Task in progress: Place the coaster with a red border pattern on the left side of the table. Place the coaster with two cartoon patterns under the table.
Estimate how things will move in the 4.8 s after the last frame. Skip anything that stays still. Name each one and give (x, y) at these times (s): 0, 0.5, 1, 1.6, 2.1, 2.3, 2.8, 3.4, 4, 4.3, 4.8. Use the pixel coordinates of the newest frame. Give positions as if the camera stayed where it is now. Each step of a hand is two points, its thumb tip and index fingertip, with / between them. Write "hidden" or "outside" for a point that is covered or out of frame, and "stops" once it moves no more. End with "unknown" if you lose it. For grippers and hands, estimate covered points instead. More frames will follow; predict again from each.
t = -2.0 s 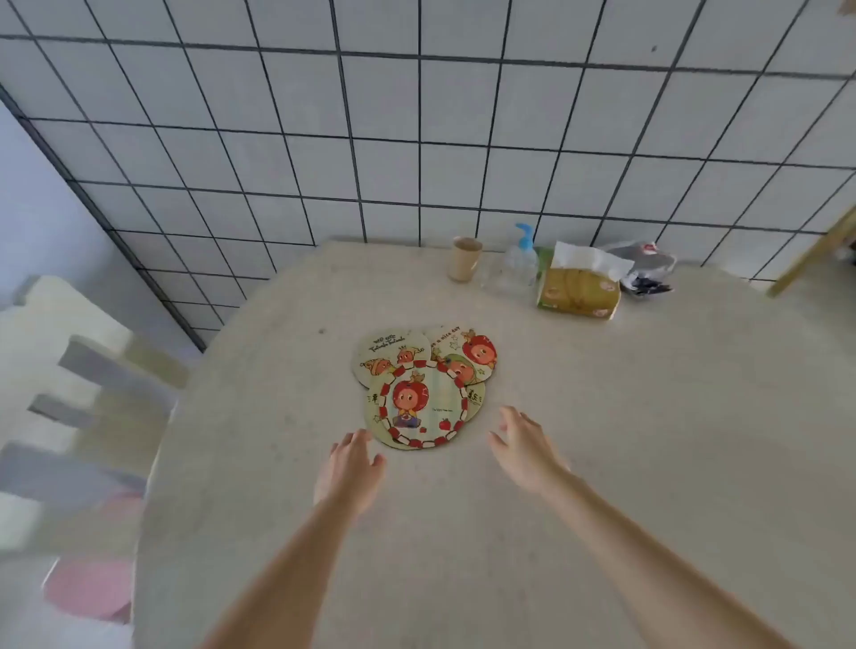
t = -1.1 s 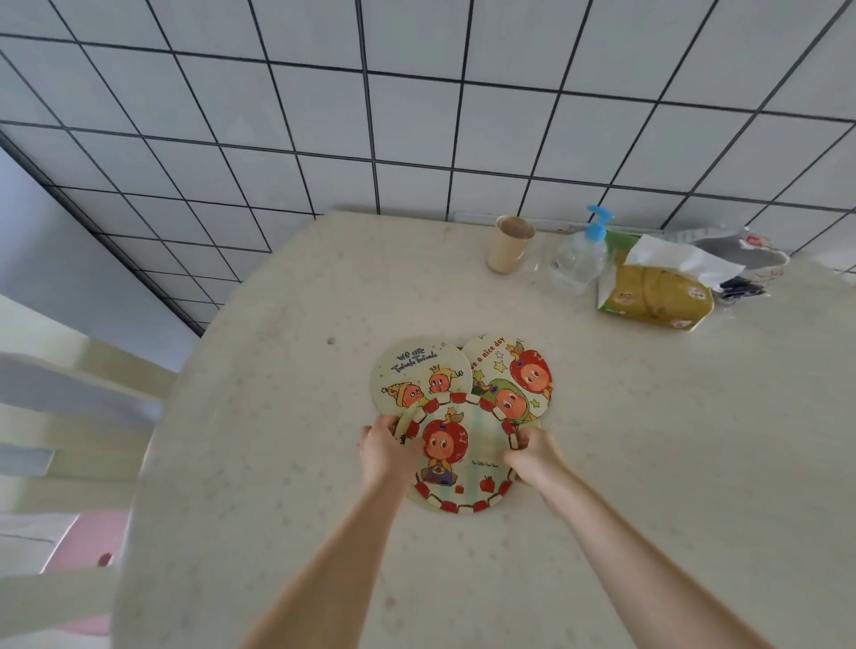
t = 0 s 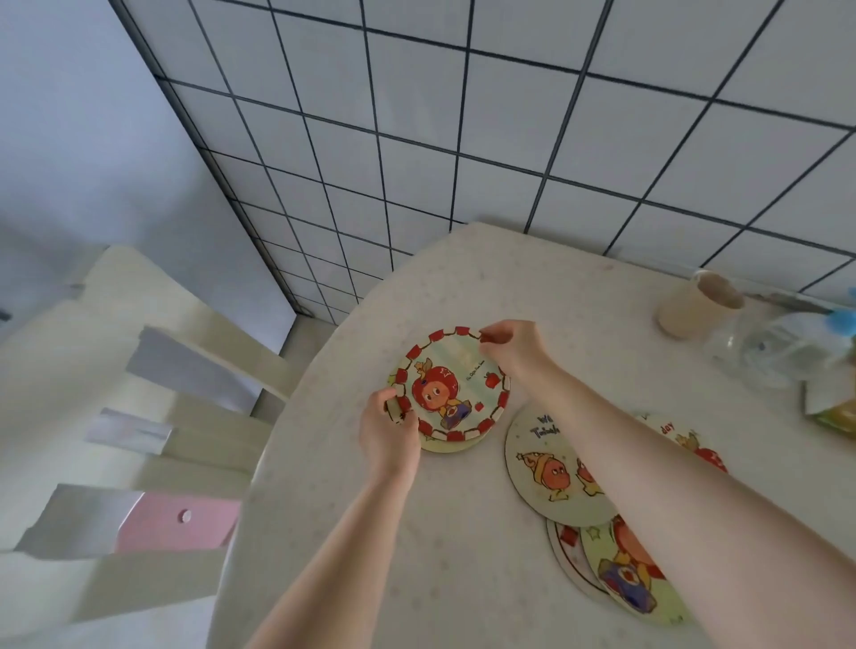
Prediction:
red-bordered coaster: (452, 384) (451, 383) (432, 479) (392, 596) (408, 593) stops
"Have a nice day" two-fruit coaster: (679, 444) (679, 444) (679, 444) (679, 444) (679, 444) (679, 444) (679, 444) (675, 458) (670, 472) (675, 533) outside
"We are Twinkle Twinkle" coaster: (555, 466) (555, 466) (555, 466) (555, 466) (555, 466) (555, 466) (566, 461) (662, 477) (685, 476) (679, 525) outside
left hand: (411, 407)/(394, 387) (417, 404)/(410, 385) (376, 473)/(362, 451) (336, 623)/(324, 611) (361, 609)/(349, 579) (411, 569)/(408, 534) (535, 487)/(501, 444) (621, 479)/(617, 463) (663, 477)/(657, 456) (645, 547)/(649, 521) outside
right hand: (483, 348)/(479, 337) (495, 346)/(478, 339) (487, 447)/(481, 438) (444, 549)/(447, 520) (502, 550)/(493, 530) (563, 536)/(550, 521) (653, 482)/(641, 461) (732, 495)/(705, 482) (747, 500)/(725, 485) (764, 562)/(741, 532) outside

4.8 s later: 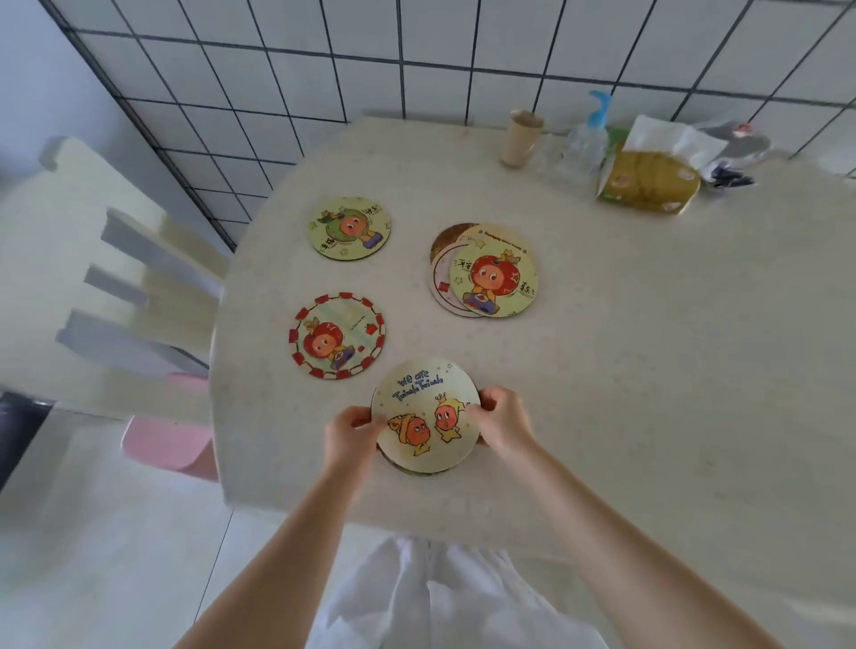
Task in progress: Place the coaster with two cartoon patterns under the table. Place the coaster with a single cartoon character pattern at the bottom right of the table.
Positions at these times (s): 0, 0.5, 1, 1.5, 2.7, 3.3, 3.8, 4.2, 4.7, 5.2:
"Have a nice day" two-fruit coaster: (425, 420) (428, 432) (430, 445) stops
"We are Twinkle Twinkle" coaster: (425, 413) (415, 446) (508, 456) (568, 468) (552, 466) stops
green coaster with red apple character: (492, 277) (492, 277) (492, 277) (492, 277) (492, 277) (495, 275) (479, 271) (487, 269) (577, 341) (753, 478)
white coaster with bread pattern: (448, 281) (448, 281) (448, 281) (448, 281) (448, 281) (448, 281) (465, 286) (479, 291) (554, 352) (604, 401)
left hand: (384, 420)/(385, 418) (372, 469)/(372, 471) (463, 466)/(469, 463) (523, 466)/(527, 460) (471, 319)/(468, 308) (462, 266)/(452, 264) (443, 271)/(440, 272) (450, 271)/(449, 270) (530, 348)/(525, 346) (684, 484)/(679, 480)
right hand: (472, 409)/(469, 409) (463, 427)/(455, 422) (569, 454)/(555, 448) (627, 472)/(617, 471) (573, 322)/(562, 316) (526, 287)/(521, 285) (505, 282)/(506, 270) (522, 279)/(516, 265) (613, 341)/(610, 334) (768, 459)/(778, 462)

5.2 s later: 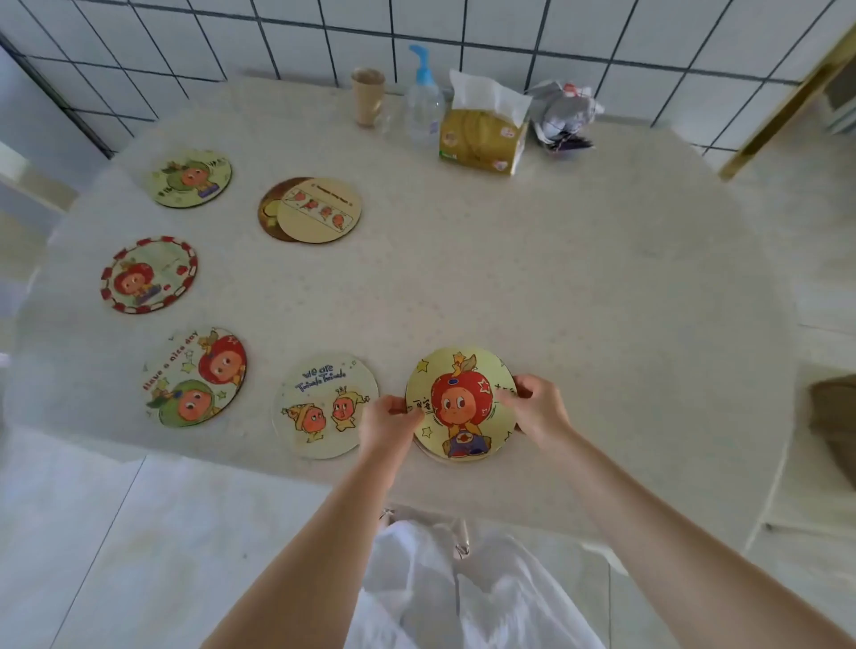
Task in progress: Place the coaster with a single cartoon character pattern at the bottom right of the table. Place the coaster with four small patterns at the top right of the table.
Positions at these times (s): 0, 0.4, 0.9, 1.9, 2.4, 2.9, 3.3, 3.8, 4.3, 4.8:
green coaster with red apple character: (461, 403) (479, 433) (518, 427) (617, 472) (609, 478) stops
white coaster with bread pattern: (392, 339) (425, 376) (470, 428) stops
tan coaster with four small figures: (318, 210) (318, 210) (318, 210) (318, 210) (318, 210) (318, 210) (320, 213) (297, 207) (299, 208) (329, 229)
dark brown cartoon coaster: (274, 209) (274, 209) (274, 209) (274, 209) (274, 209) (274, 209) (274, 209) (303, 216) (303, 218) (331, 238)
left hand: (419, 411)/(418, 409) (434, 455)/(434, 451) (479, 439)/(481, 428) (558, 451)/(563, 443) (425, 332)/(425, 325) (283, 218)/(279, 215) (282, 199)/(270, 191) (275, 199)/(269, 194) (269, 209)/(266, 196) (299, 231)/(296, 227)
right hand: (493, 390)/(495, 391) (523, 424)/(516, 425) (573, 421)/(562, 424) (687, 457)/(673, 440) (512, 335)/(500, 332) (380, 236)/(378, 234) (354, 219)/(360, 220) (327, 200)/(339, 190) (321, 201)/(339, 190) (353, 218)/(362, 202)

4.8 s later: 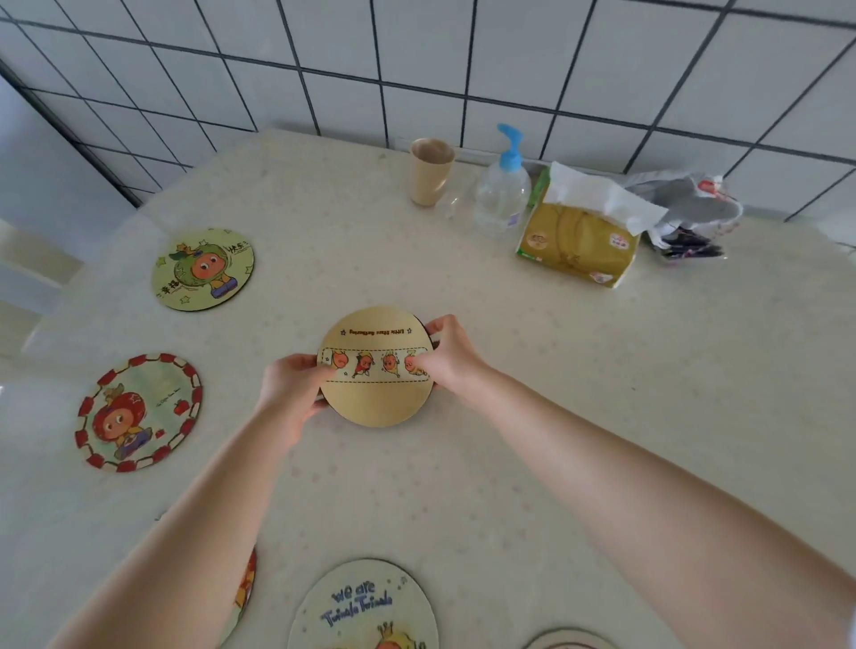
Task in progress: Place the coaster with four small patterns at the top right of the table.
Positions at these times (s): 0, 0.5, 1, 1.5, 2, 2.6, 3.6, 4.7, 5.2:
tan coaster with four small figures: (376, 365) (667, 518) outside outside outside (829, 414) outside (826, 385) (825, 384)
dark brown cartoon coaster: (376, 368) (518, 439) (685, 523) outside stops
left hand: (337, 369)/(333, 364) (619, 524)/(614, 521) outside/(839, 644) outside (838, 494)/(844, 491) (791, 429)/(779, 425) outside (790, 387)/(778, 346) (833, 580)/(805, 541)
right hand: (411, 361)/(423, 333) (728, 504)/(720, 474) outside outside outside outside outside outside outside

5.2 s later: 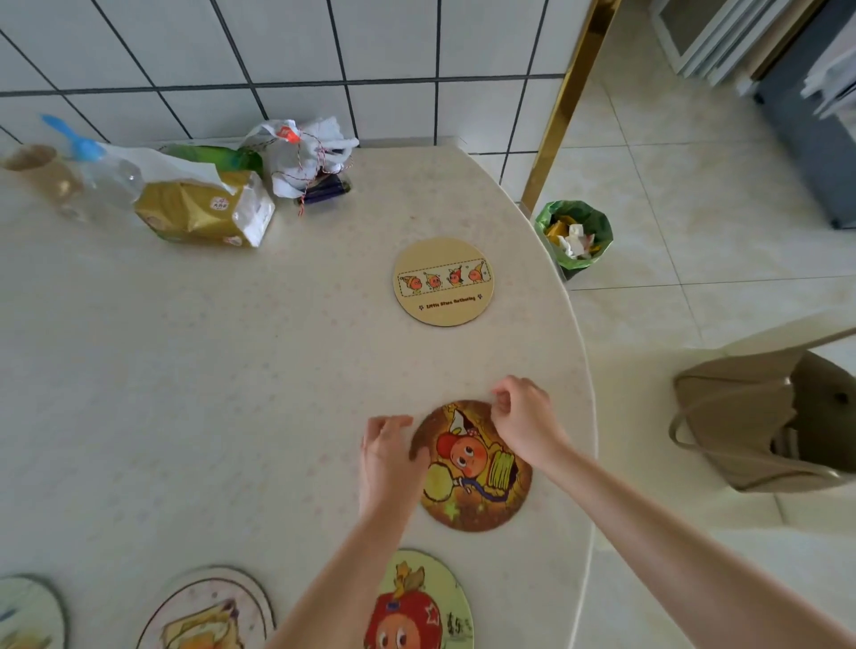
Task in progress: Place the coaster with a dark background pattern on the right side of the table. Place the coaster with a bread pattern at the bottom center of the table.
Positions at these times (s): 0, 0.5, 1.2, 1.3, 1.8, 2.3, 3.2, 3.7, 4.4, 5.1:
white coaster with bread pattern: (205, 616) (205, 616) (205, 616) (205, 616) (205, 616) (205, 616) (205, 616) outside outside outside
dark brown cartoon coaster: (471, 464) (471, 466) (464, 407) (462, 410) (466, 396) stops
left hand: (422, 446)/(412, 421) (434, 499)/(403, 466) (420, 389)/(421, 367) (415, 390)/(422, 370) (390, 486)/(389, 452) outside/(337, 600) outside/(248, 603) (212, 622)/(290, 604) outside/(125, 642) outside
right hand: (499, 404)/(492, 392) (487, 406)/(480, 400) (520, 408)/(516, 400) (518, 411)/(511, 399) (503, 473)/(509, 442) (477, 626)/(469, 586) outside/(352, 637) outside outside (236, 642)/(244, 607)

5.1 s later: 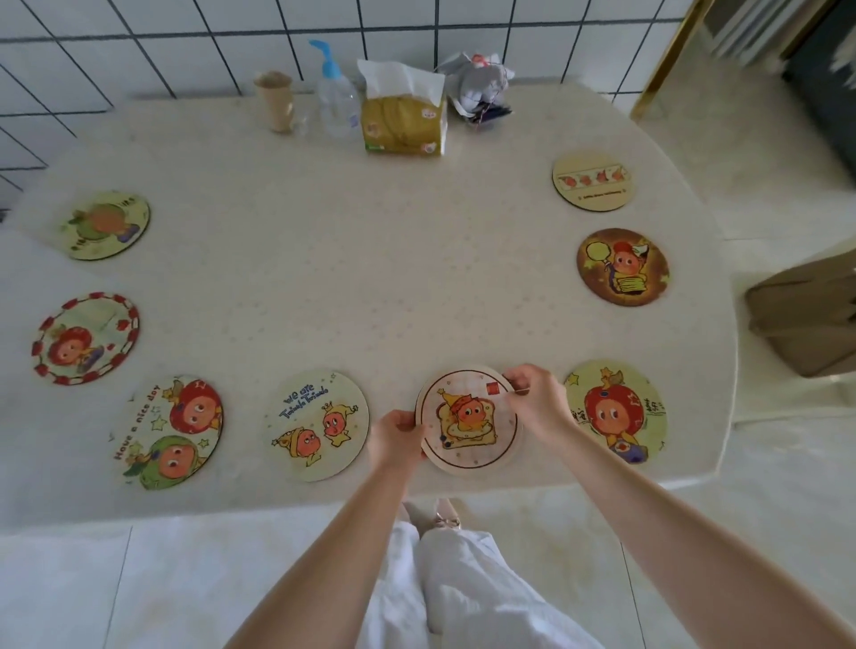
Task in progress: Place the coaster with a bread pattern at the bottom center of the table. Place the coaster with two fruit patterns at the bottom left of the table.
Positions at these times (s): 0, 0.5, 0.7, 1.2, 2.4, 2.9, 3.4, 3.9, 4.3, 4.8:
"Have a nice day" two-fruit coaster: (167, 431) (167, 431) (167, 431) (167, 431) (167, 431) (167, 431) (168, 431) (150, 434) (133, 449) (144, 449)
left hand: (424, 427)/(423, 421) (399, 432)/(410, 424) (351, 435)/(357, 424) (267, 465)/(261, 444) (246, 438)/(259, 416) (125, 467)/(133, 436) (104, 477)/(101, 449) (89, 448)/(88, 435) (69, 443)/(72, 426) (72, 436)/(90, 420)
right hand: (506, 394)/(503, 377) (515, 381)/(505, 371) (466, 375)/(455, 367) (373, 397)/(370, 389) (369, 440)/(376, 416) (247, 395)/(244, 384) (210, 394)/(214, 380) (188, 418)/(191, 408) (171, 457)/(164, 448) (186, 463)/(184, 453)

